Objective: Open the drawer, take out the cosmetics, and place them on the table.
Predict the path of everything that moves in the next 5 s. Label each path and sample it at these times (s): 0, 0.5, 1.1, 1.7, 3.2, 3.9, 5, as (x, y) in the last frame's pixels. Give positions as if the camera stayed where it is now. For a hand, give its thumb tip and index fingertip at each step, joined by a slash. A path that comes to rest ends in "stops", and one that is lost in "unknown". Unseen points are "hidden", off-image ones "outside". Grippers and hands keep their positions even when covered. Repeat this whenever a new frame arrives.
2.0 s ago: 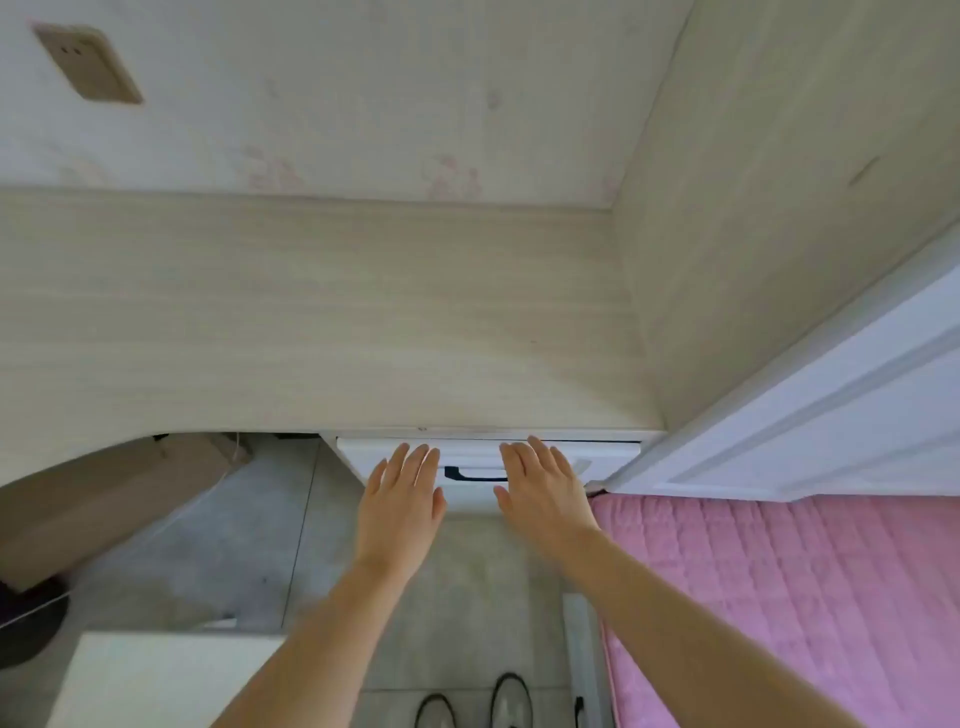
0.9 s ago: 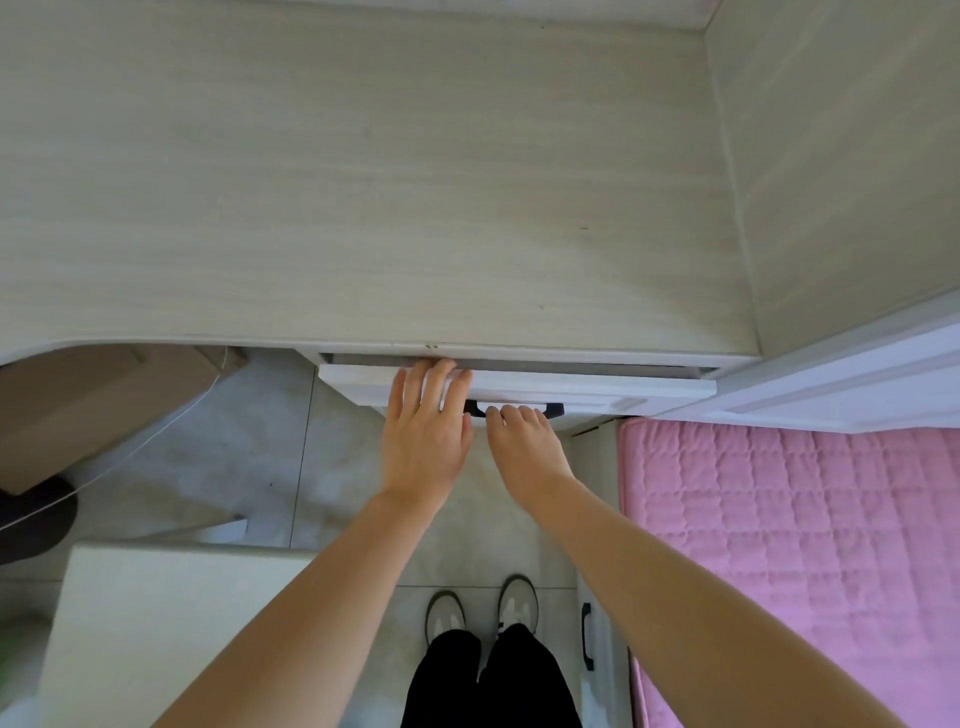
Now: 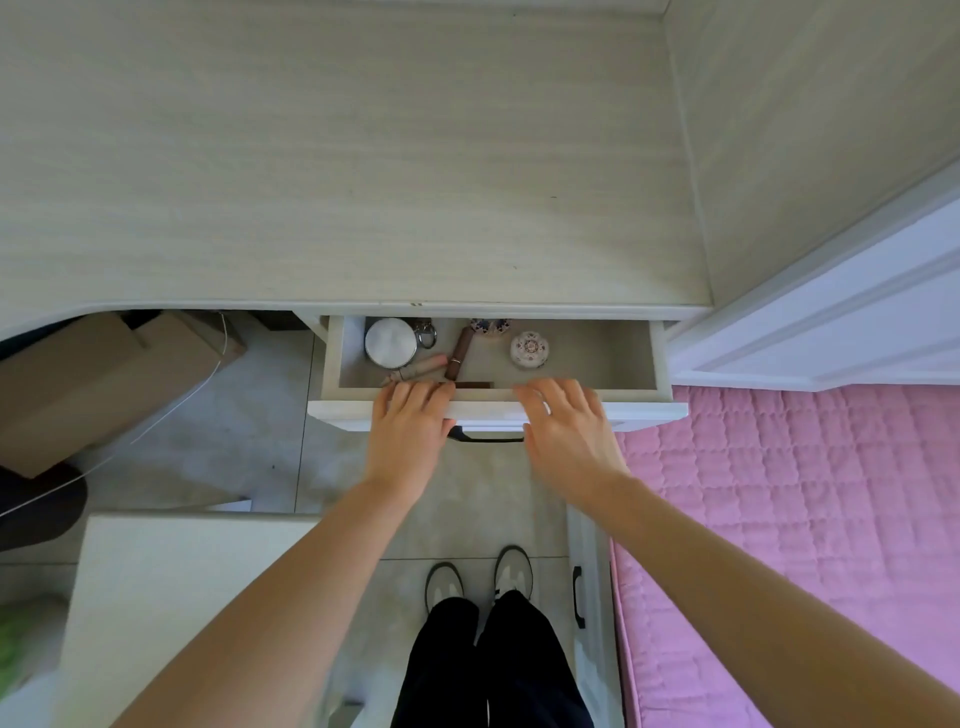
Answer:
white drawer with black handle: (497, 375) (495, 401) (501, 448) (500, 456) stops
round pink and blue ornate compact: (489, 326) (489, 326) (489, 326) (489, 326) (489, 326) (504, 406) (372, 260)
small white ornate jar: (528, 350) (528, 350) (528, 350) (528, 350) (528, 350) (544, 464) (510, 303)
left hand: (444, 425)/(442, 391) (438, 494)/(439, 457) (440, 612)/(441, 565) (453, 587)/(443, 563) (502, 450)/(505, 395) (491, 459)/(491, 410) (416, 324)/(369, 255)
right hand: (540, 428)/(523, 389) (569, 481)/(546, 435) (584, 588)/(558, 540) (563, 576)/(552, 539) (518, 497)/(545, 454) (540, 500)/(547, 452) (493, 329)/(506, 270)

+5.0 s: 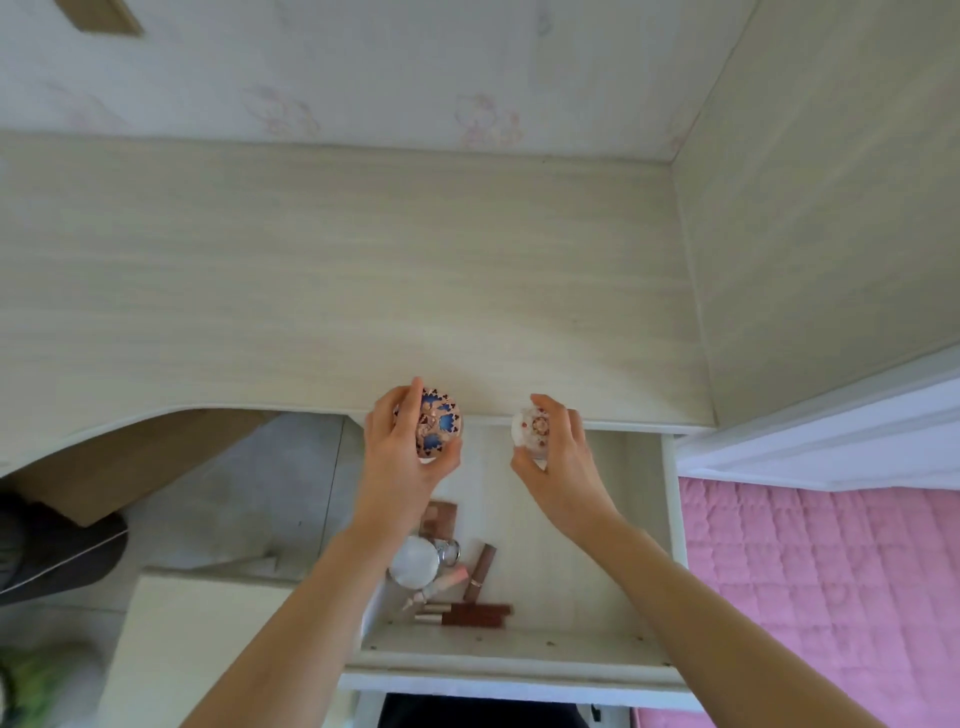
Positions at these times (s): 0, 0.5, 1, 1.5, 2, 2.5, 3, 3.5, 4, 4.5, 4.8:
round pink and blue ornate compact: (429, 422) (392, 339) (386, 331) (388, 329) (408, 278) (411, 251) stops
small white ornate jar: (534, 431) (470, 336) (447, 324) (447, 327) (454, 283) (460, 253) stops
left hand: (453, 440)/(417, 382) (409, 357)/(389, 301) (397, 350)/(388, 300) (394, 347)/(397, 309) (414, 297)/(414, 265) (418, 264)/(419, 232) (400, 305)/(395, 268) (411, 461)/(413, 437) (422, 555)/(425, 519) (425, 547)/(418, 511) (418, 571)/(420, 537)
right hand: (519, 449)/(531, 397) (457, 354)/(470, 307) (438, 342)/(446, 299) (442, 352)/(445, 299) (447, 305)/(454, 264) (454, 270)/(462, 229) (456, 307)/(478, 265) (470, 477)/(480, 438) (461, 549)/(466, 511) (434, 511)/(439, 492) (439, 523)/(446, 520)

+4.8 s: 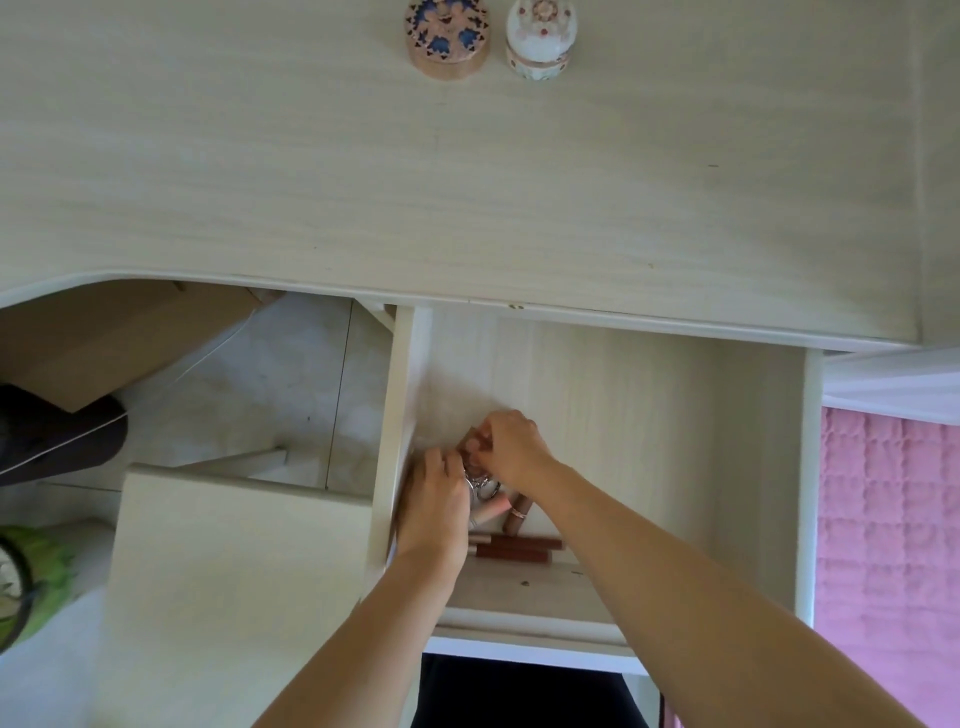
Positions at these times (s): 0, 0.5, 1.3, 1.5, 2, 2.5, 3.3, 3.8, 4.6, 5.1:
round white and silver case with ring: (447, 483) (449, 490) (455, 382) (429, 277) (403, 107) (428, 135) (428, 143) (424, 133) (423, 110) (423, 110)
square brown eyeshadow palette: (477, 449) (507, 448) (615, 354) (625, 253) (541, 142) (514, 162) (524, 151) (523, 136) (523, 122) (523, 122)
left hand: (451, 502)/(453, 461) (461, 498)/(464, 469) (477, 353)/(443, 318) (440, 245)/(410, 213) (416, 60)/(378, 49) (441, 104)/(412, 71) (440, 159)/(427, 105) (426, 189)/(452, 115) (452, 241)/(470, 181) (465, 492)/(480, 452)
right hand: (476, 444)/(484, 441) (512, 449)/(507, 435) (604, 316)/(623, 321) (620, 195)/(628, 216) (511, 94)/(544, 106) (484, 127)/(525, 133) (515, 121)/(539, 109) (516, 162)/(518, 113) (546, 256)/(564, 188) (560, 490)/(554, 427)

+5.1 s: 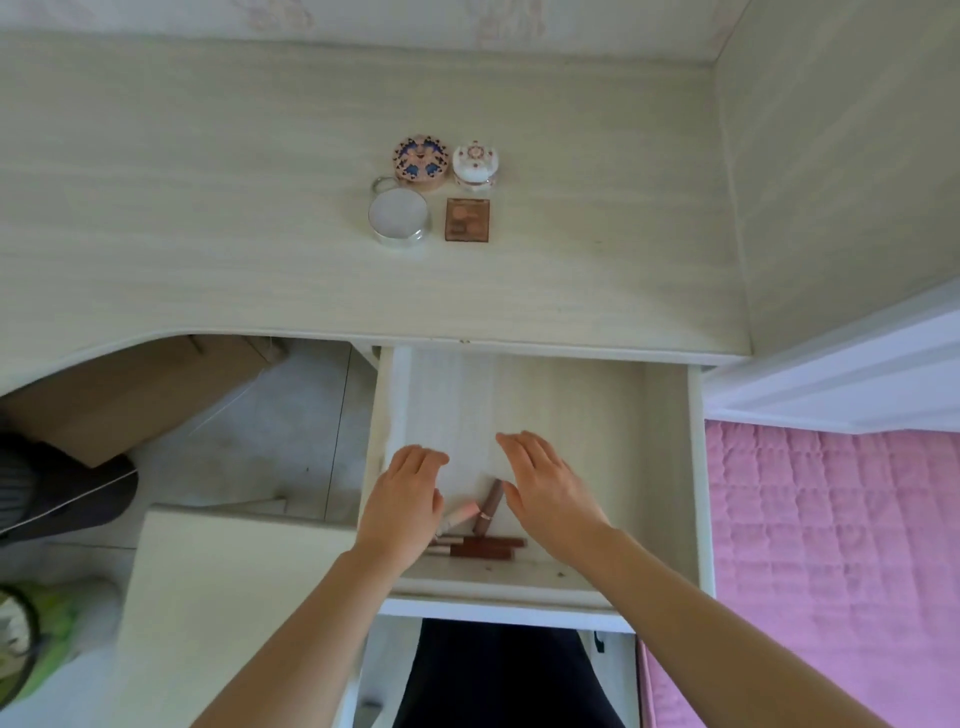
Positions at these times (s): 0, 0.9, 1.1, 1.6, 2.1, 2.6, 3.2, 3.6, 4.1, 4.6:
peach and white cosmetic tube: (454, 518) (457, 514) (451, 507) (448, 505) (454, 533) (467, 543) (464, 522) (448, 492) (480, 483) (502, 411)
brown lipstick tube: (489, 507) (490, 521) (494, 521) (509, 521) (492, 526) (527, 518) (528, 514) (534, 484) (576, 457) (618, 393)
slim brown makeup pencil with gold cap: (482, 540) (482, 540) (482, 540) (482, 540) (483, 546) (523, 527) (524, 522) (527, 493) (560, 463) (600, 407)
slim red-brown makeup pencil with silver cap: (471, 552) (471, 552) (471, 552) (471, 552) (471, 552) (475, 555) (473, 538) (462, 498) (497, 464) (516, 386)
left hand: (435, 488)/(446, 457) (472, 497)/(456, 507) (457, 499)/(453, 498) (450, 520)/(443, 516) (453, 540)/(454, 543) (464, 547)/(462, 553) (468, 536)/(460, 532) (465, 488)/(465, 496) (499, 448)/(506, 449) (519, 372)/(524, 378)
right hand: (505, 479)/(500, 432) (512, 519)/(494, 496) (521, 520)/(497, 502) (514, 526)/(509, 511) (489, 543)/(492, 529) (536, 538)/(529, 514) (534, 526)/(531, 517) (538, 503)/(535, 498) (556, 470)/(555, 470) (595, 405)/(592, 404)

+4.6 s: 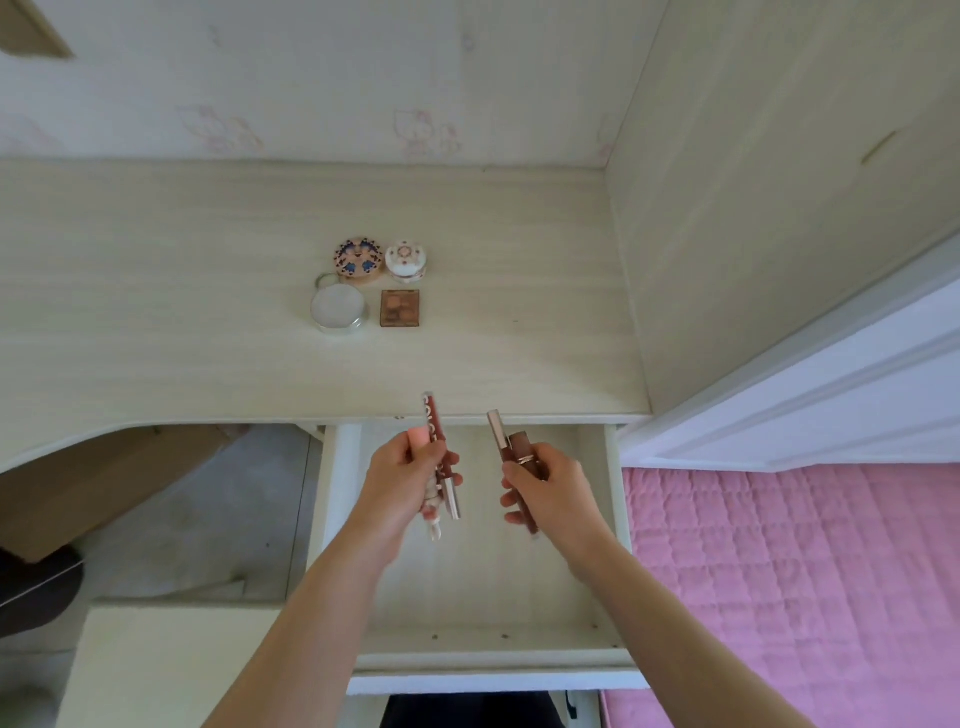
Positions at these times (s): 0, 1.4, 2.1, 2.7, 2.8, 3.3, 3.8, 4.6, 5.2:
white drawer with black handle: (470, 558) (470, 558) (470, 558) (470, 558) (470, 558) (470, 558) (470, 558) (472, 527) (470, 497)
peach and white cosmetic tube: (426, 480) (460, 310) (459, 302) stops
brown lipstick tube: (526, 456) (499, 290) (493, 293) stops
slim brown makeup pencil with gold cap: (511, 470) (489, 293) (480, 295) stops
slim red-brown makeup pencil with silver cap: (441, 455) (472, 297) stops
left hand: (439, 444)/(445, 448) (476, 293)/(461, 293) (459, 286)/(457, 293) (446, 298)/(445, 283) (445, 310)/(445, 287) (448, 495)/(445, 460) (477, 684)/(468, 613) (430, 668)/(447, 625) (439, 567)/(449, 531)
right hand: (508, 468)/(506, 468) (487, 289)/(493, 296) (489, 289)/(499, 292) (505, 298)/(513, 274) (513, 312)/(517, 284) (535, 487)/(536, 442) (508, 670)/(519, 604) (540, 661)/(512, 615) (529, 569)/(508, 531)

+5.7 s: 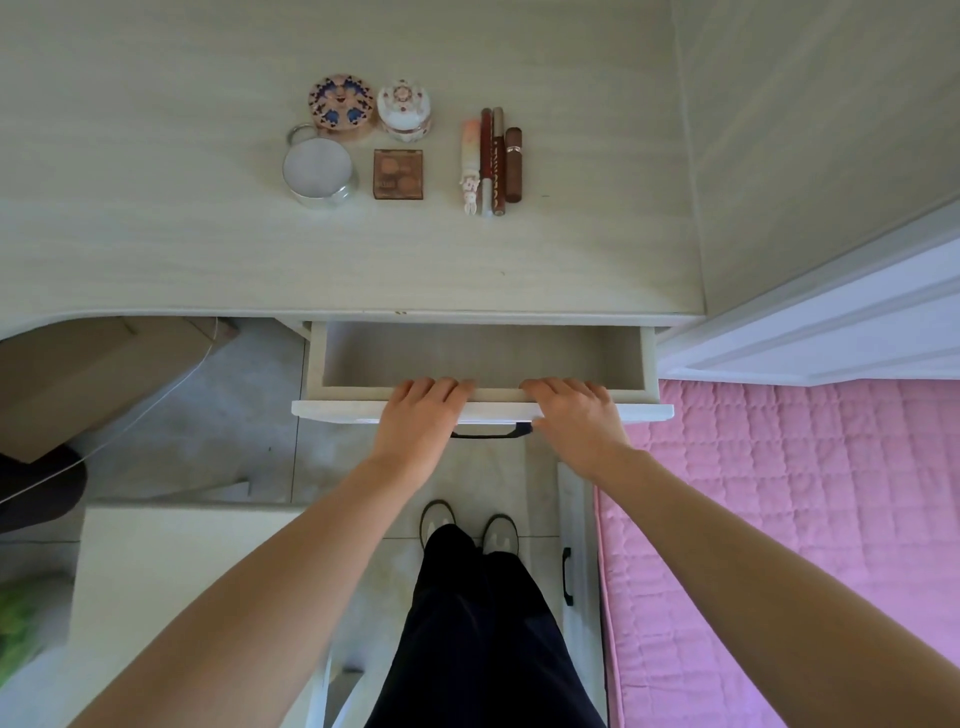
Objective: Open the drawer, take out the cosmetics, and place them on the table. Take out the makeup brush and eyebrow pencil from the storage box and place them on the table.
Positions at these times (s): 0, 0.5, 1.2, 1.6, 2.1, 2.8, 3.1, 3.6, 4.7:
white drawer with black handle: (482, 378) (482, 371) (482, 370) (483, 355) (482, 345) (478, 350) (478, 350) (478, 350) hidden
left hand: (435, 426)/(460, 386) (435, 403)/(445, 388) (412, 384)/(409, 385) (414, 349)/(410, 350) (414, 335)/(410, 335) (446, 366)/(448, 353) (524, 463)/(534, 439) outside outside
right hand: (538, 416)/(525, 381) (556, 401)/(551, 381) (583, 380)/(574, 380) (575, 355)/(574, 353) (575, 345)/(576, 337) (596, 414)/(592, 393) (612, 524)/(634, 491) outside outside

